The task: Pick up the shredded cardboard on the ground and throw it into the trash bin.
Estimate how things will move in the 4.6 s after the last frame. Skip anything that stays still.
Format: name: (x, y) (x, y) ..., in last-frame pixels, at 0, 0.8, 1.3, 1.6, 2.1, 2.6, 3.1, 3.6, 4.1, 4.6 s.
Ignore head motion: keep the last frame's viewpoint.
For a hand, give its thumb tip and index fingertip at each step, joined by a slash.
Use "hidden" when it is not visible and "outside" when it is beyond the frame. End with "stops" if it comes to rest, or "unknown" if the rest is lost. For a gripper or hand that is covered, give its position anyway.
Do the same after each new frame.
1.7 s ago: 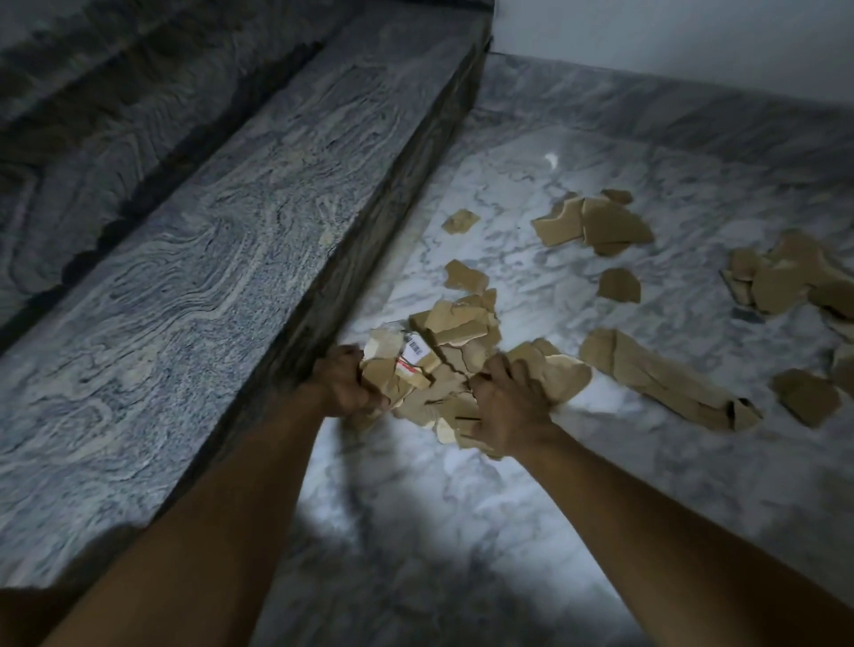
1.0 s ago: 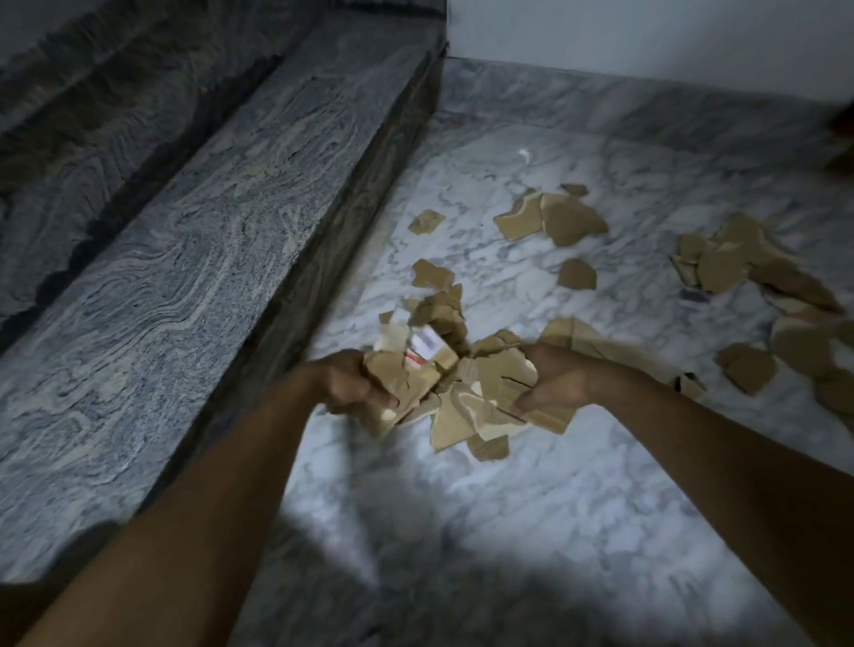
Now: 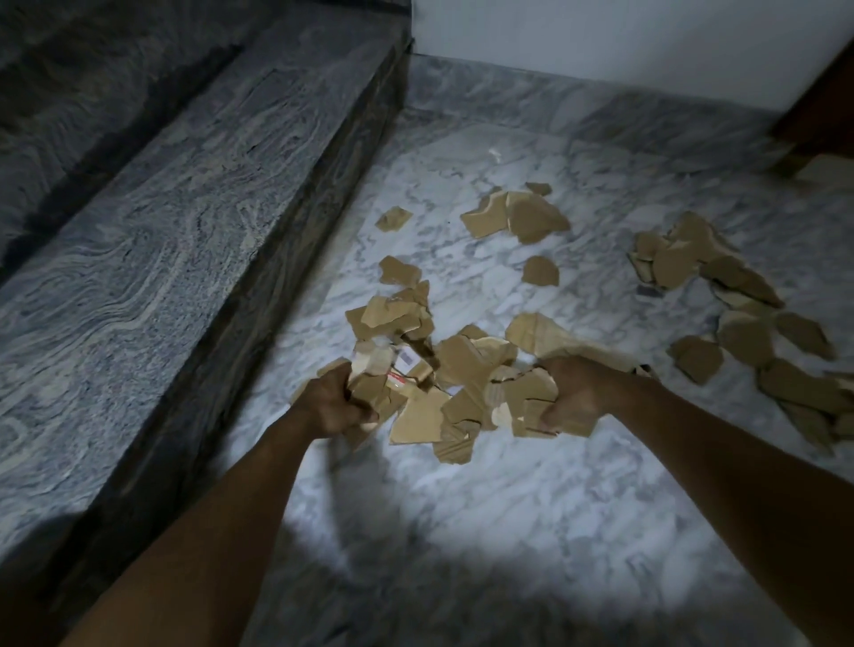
bunch of cardboard scraps with barcode label: (384, 378) (440, 387) (471, 400) (472, 399) (471, 395) (469, 395) (415, 362) (495, 419) (422, 373) (430, 375)
bunch of cardboard scraps with long strip: (531, 400) (529, 385) (570, 347) (573, 356) (530, 392) (520, 385) (575, 378) (579, 377) (545, 388) (513, 396)
left hand: (378, 420)/(367, 382) (430, 431)/(424, 394) (450, 422)/(434, 368) (462, 423)/(439, 364) (473, 426)/(444, 387) (473, 428)/(445, 396) (423, 399)/(407, 367) (485, 445)/(472, 385) (433, 404)/(407, 363) (433, 406)/(410, 364)
right hand: (542, 433)/(527, 396) (525, 407)/(515, 362) (565, 367)/(582, 334) (571, 373)/(592, 338) (523, 418)/(539, 354) (521, 410)/(527, 368) (557, 382)/(562, 349) (562, 391)/(567, 347) (527, 403)/(540, 363) (522, 411)/(532, 393)

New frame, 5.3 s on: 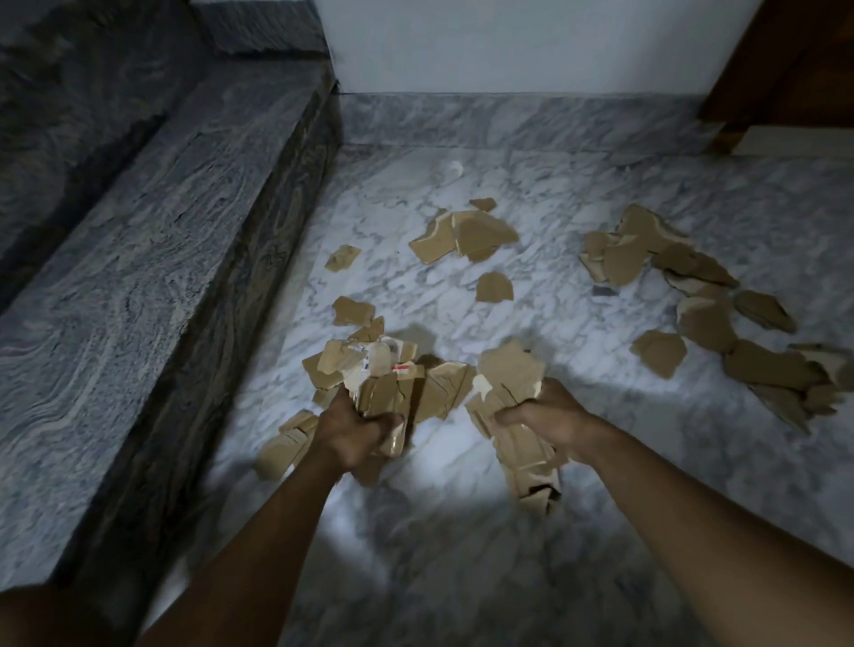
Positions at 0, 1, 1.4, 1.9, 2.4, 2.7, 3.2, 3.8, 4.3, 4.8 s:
bunch of small brown cardboard scraps: (286, 447) hidden hidden hidden hidden hidden hidden (298, 452) (317, 446) (274, 432)
stack of brown cardboard scraps: (443, 387) (443, 387) (443, 387) (443, 387) (443, 387) (443, 387) (443, 387) (401, 397) (430, 401) (456, 397)

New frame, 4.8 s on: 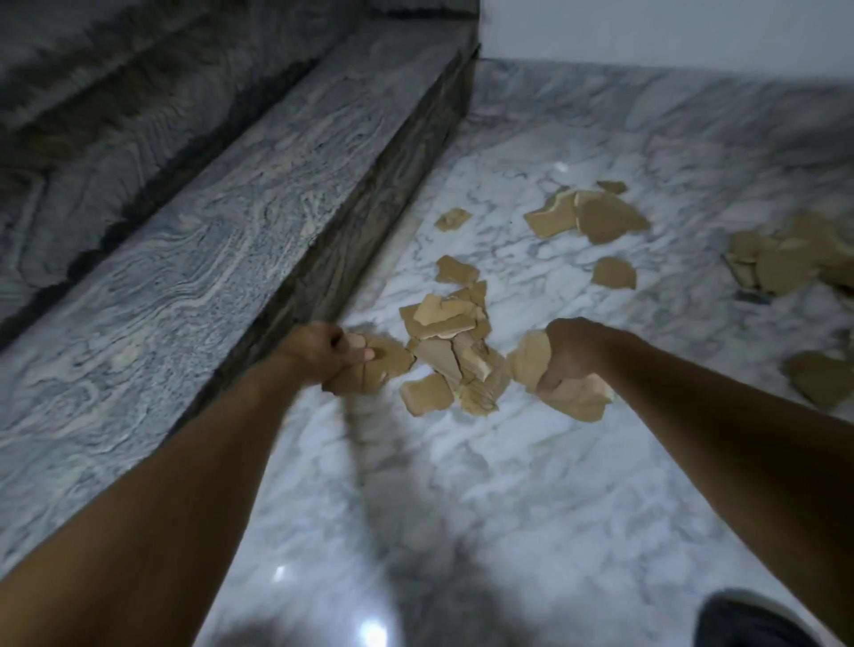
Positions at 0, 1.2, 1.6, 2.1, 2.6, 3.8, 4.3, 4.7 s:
bunch of small brown cardboard scraps: (370, 363) (434, 397) (419, 403) (419, 400) (490, 402) (433, 412) (440, 398) (437, 391)
stack of brown cardboard scraps: (554, 376) (514, 354) (491, 365) (554, 373) (604, 394) (535, 384) (530, 419) (536, 423)
left hand: (376, 350)/(343, 361) (456, 406)/(431, 367) (444, 406)/(412, 368) (427, 373)/(427, 381) (493, 427)/(498, 396) (424, 420)/(427, 404) (433, 406)/(425, 394) (433, 398)/(424, 385)
right hand: (533, 402)/(552, 352) (507, 365)/(518, 337) (487, 382)/(492, 359) (540, 396)/(540, 372) (583, 410)/(597, 381) (509, 397)/(530, 346) (519, 445)/(517, 401) (518, 446)/(512, 392)

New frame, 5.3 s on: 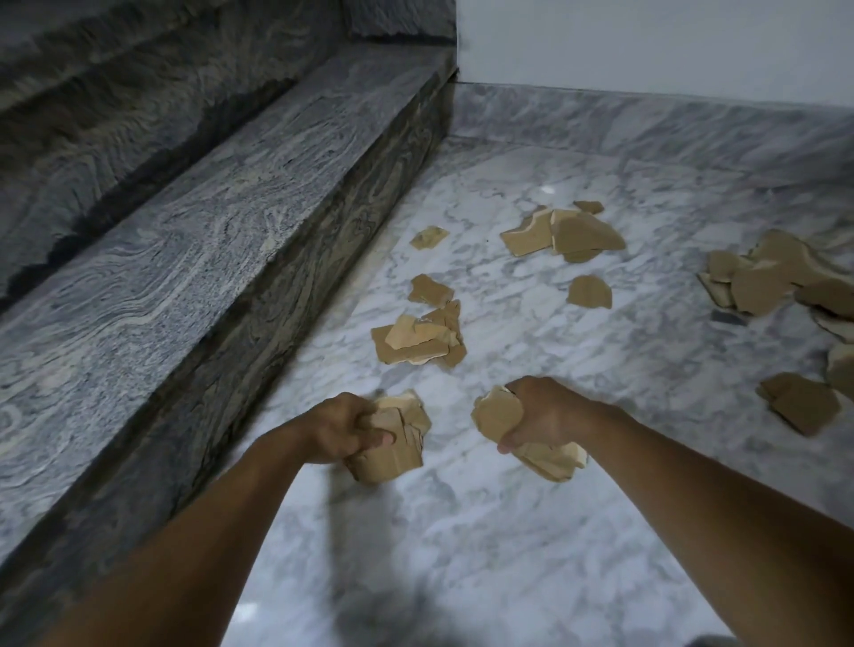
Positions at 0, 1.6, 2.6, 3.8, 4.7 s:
bunch of small brown cardboard scraps: (390, 438) (457, 359) (442, 284) (529, 261) (529, 268)
stack of brown cardboard scraps: (523, 432) (547, 368) (574, 294) (584, 245) (624, 218)
left hand: (393, 441)/(381, 426) (452, 366)/(449, 329) (448, 285)/(440, 271) (532, 251)/(517, 247) (540, 273)/(511, 242)
right hand: (497, 453)/(502, 401) (533, 373)/(540, 348) (555, 287)/(577, 261) (552, 241)/(562, 241) (604, 208)/(617, 216)

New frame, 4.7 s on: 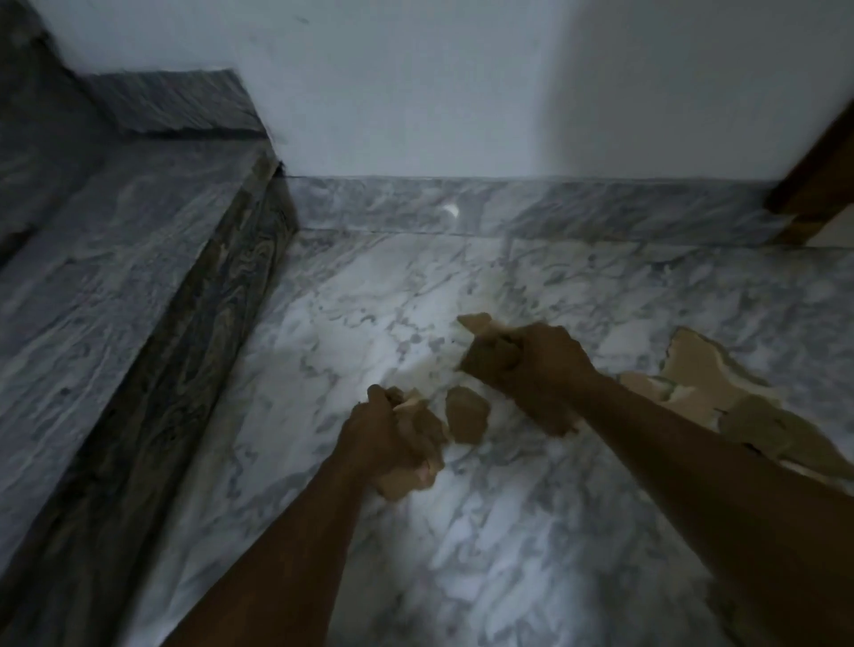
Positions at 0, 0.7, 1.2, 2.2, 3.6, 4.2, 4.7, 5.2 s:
bunch of small brown cardboard scraps: (414, 444) (428, 426) (497, 451) (500, 454) hidden hidden hidden hidden
stack of brown cardboard scraps: (514, 375) (473, 339) (687, 359) (663, 430) hidden hidden hidden hidden
left hand: (427, 457)/(388, 403) (431, 452)/(415, 392) (494, 471)/(508, 422) (497, 475)/(521, 422) unknown
right hand: (486, 371)/(507, 363) (463, 344)/(477, 313) (657, 362)/(682, 333) (640, 417)/(676, 412) unknown

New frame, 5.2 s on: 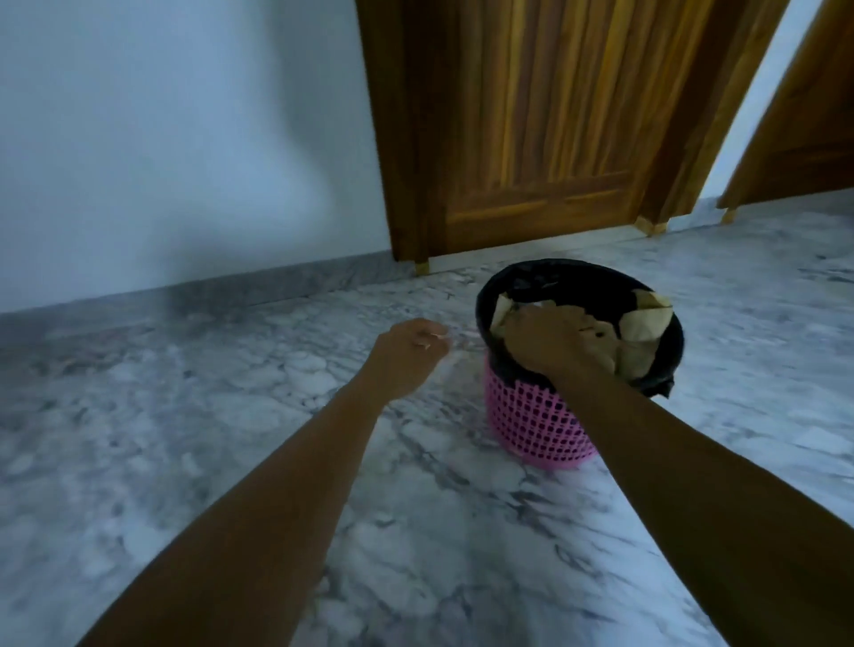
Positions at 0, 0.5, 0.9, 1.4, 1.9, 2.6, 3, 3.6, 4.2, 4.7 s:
left hand: (450, 343)/(448, 340) outside outside outside outside outside outside outside outside outside
right hand: (513, 335)/(525, 326) outside outside outside outside outside outside outside outside outside

